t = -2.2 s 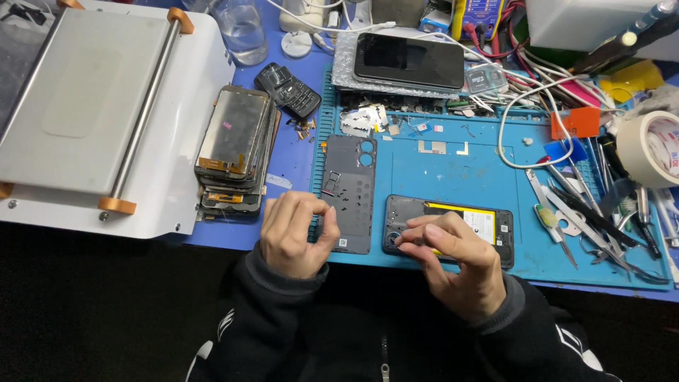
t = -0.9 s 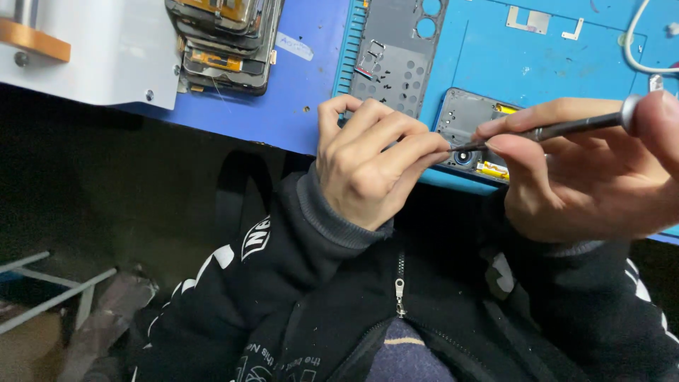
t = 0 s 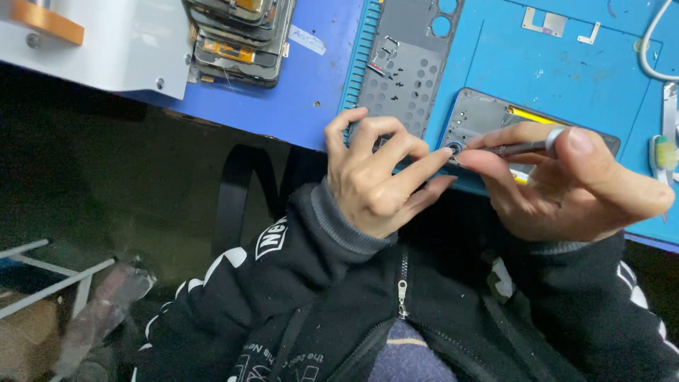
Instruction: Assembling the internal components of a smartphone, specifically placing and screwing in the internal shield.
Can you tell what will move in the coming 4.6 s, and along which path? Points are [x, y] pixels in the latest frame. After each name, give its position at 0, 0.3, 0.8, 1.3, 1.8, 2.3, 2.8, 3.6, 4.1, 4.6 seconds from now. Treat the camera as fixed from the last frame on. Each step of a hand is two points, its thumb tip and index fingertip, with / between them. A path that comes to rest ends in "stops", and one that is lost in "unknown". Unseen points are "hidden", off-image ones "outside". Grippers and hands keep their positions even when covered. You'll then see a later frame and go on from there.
precision screwdriver with silver cap: [515, 149] [497, 147] [510, 157] [532, 146] [514, 149] [524, 153] [514, 154] [523, 153] [610, 125] [631, 140]
tiny black screw: hidden hidden hidden hidden hidden hidden hidden hidden [458, 135] [502, 146]
left hand: [443, 181]/[446, 150] [438, 177]/[439, 140] [372, 101]/[372, 89] [397, 107]/[401, 103] [403, 91]/[398, 87] [405, 106]/[392, 105] [416, 108]/[415, 99] [420, 109]/[416, 102] [446, 135]/[448, 128] [486, 150]/[488, 137]
right hand: [465, 156]/[578, 131] [514, 156]/[572, 131] [461, 163]/[565, 147] [484, 160]/[594, 134] [468, 161]/[563, 137] [466, 173]/[572, 136] [459, 170]/[574, 141] [476, 160]/[586, 134] [570, 115]/outside [590, 112]/[606, 120]

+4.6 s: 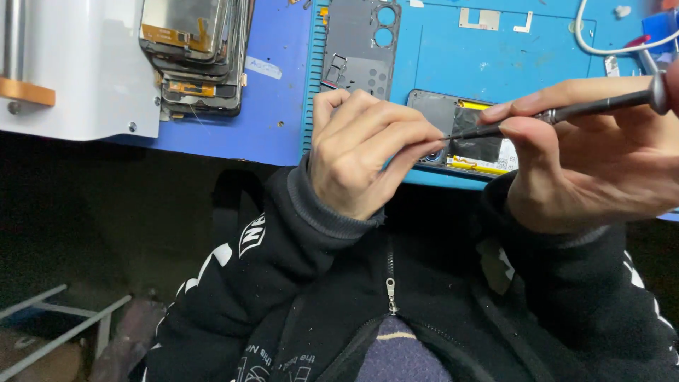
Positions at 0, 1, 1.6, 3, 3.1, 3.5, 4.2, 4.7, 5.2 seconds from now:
precision screwdriver with silver cap: [552, 116] [498, 154] [501, 154] [498, 144] [492, 126] [503, 135] [501, 143] [560, 150] [567, 152]
left hand: [434, 143]/[431, 132] [443, 179]/[440, 153] [310, 109]/[309, 82] [371, 112]/[357, 110] [368, 114]/[353, 123] [370, 111]/[365, 110] [384, 113]/[387, 95] [445, 154]/[450, 114] [455, 152]/[459, 114]
right hand: [511, 96]/[529, 101] [470, 163]/[548, 136] [483, 152]/[558, 133] [465, 155]/[551, 126] [467, 148]/[548, 115] [478, 153]/[564, 122] [460, 147]/[563, 124] [506, 151]/[668, 121] [513, 154]/outside

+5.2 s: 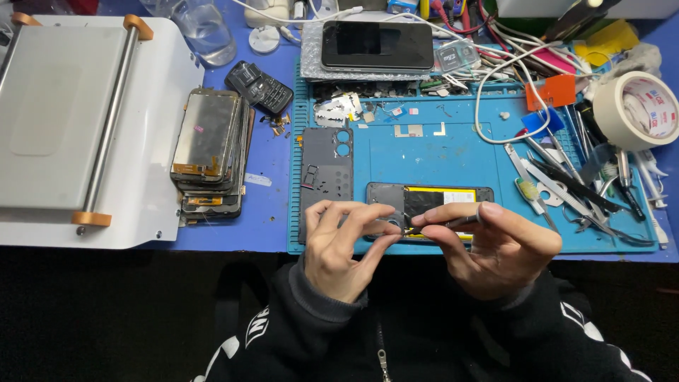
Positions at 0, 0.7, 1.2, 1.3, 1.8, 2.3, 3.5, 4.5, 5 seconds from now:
precision screwdriver with silver cap: [452, 222] [516, 209] [518, 206] [518, 206] [516, 207] [515, 207] [518, 211] [515, 215] [511, 204]
left hand: [396, 233]/[387, 208] [340, 214]/[336, 203] [338, 216]/[337, 203] [338, 217]/[337, 204] [340, 218]/[338, 204] [339, 217]/[338, 204] [339, 219]/[338, 207] [334, 218]/[334, 205] [321, 227]/[339, 199]
right hand: [429, 229]/[492, 198] [499, 206]/[511, 194] [507, 207]/[513, 198] [506, 208]/[512, 198] [504, 207]/[511, 194] [504, 209]/[510, 197] [506, 210]/[513, 202] [534, 173]/[544, 164] [512, 198]/[518, 188]

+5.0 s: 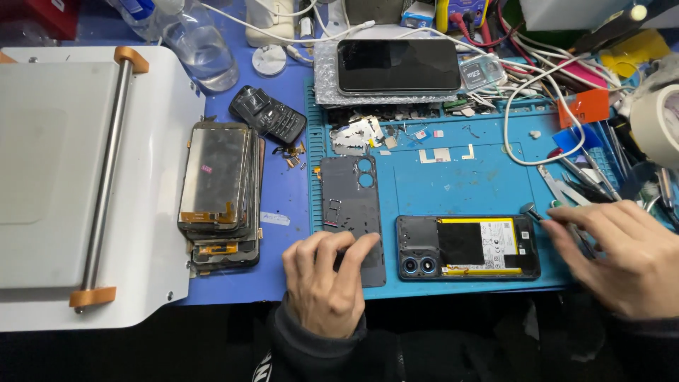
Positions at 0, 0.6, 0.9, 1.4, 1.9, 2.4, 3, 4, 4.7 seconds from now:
precision screwdriver with silver cap: [554, 231] [607, 234] [590, 270] [565, 324] [627, 363] [633, 303] [621, 255] [580, 240] [578, 239]
tiny black screw: hidden hidden hidden [473, 320] [527, 316] [556, 284] [554, 258] [535, 250] [528, 251]
left hand: [350, 264]/[370, 235] [353, 265]/[339, 247] [363, 258]/[321, 238] [452, 312]/[426, 280] [511, 318]/[491, 275] [549, 284]/[546, 255] [548, 264]/[542, 238] [531, 283]/[532, 215] [527, 278]/[524, 200]
right hand: [552, 222]/[560, 212] [584, 232]/[587, 217] [590, 259]/[572, 241] [614, 333]/[584, 313] [602, 352]/[549, 341] [639, 317]/[643, 291] [614, 245]/[607, 248] [566, 245]/[624, 230] [561, 243]/[625, 227]

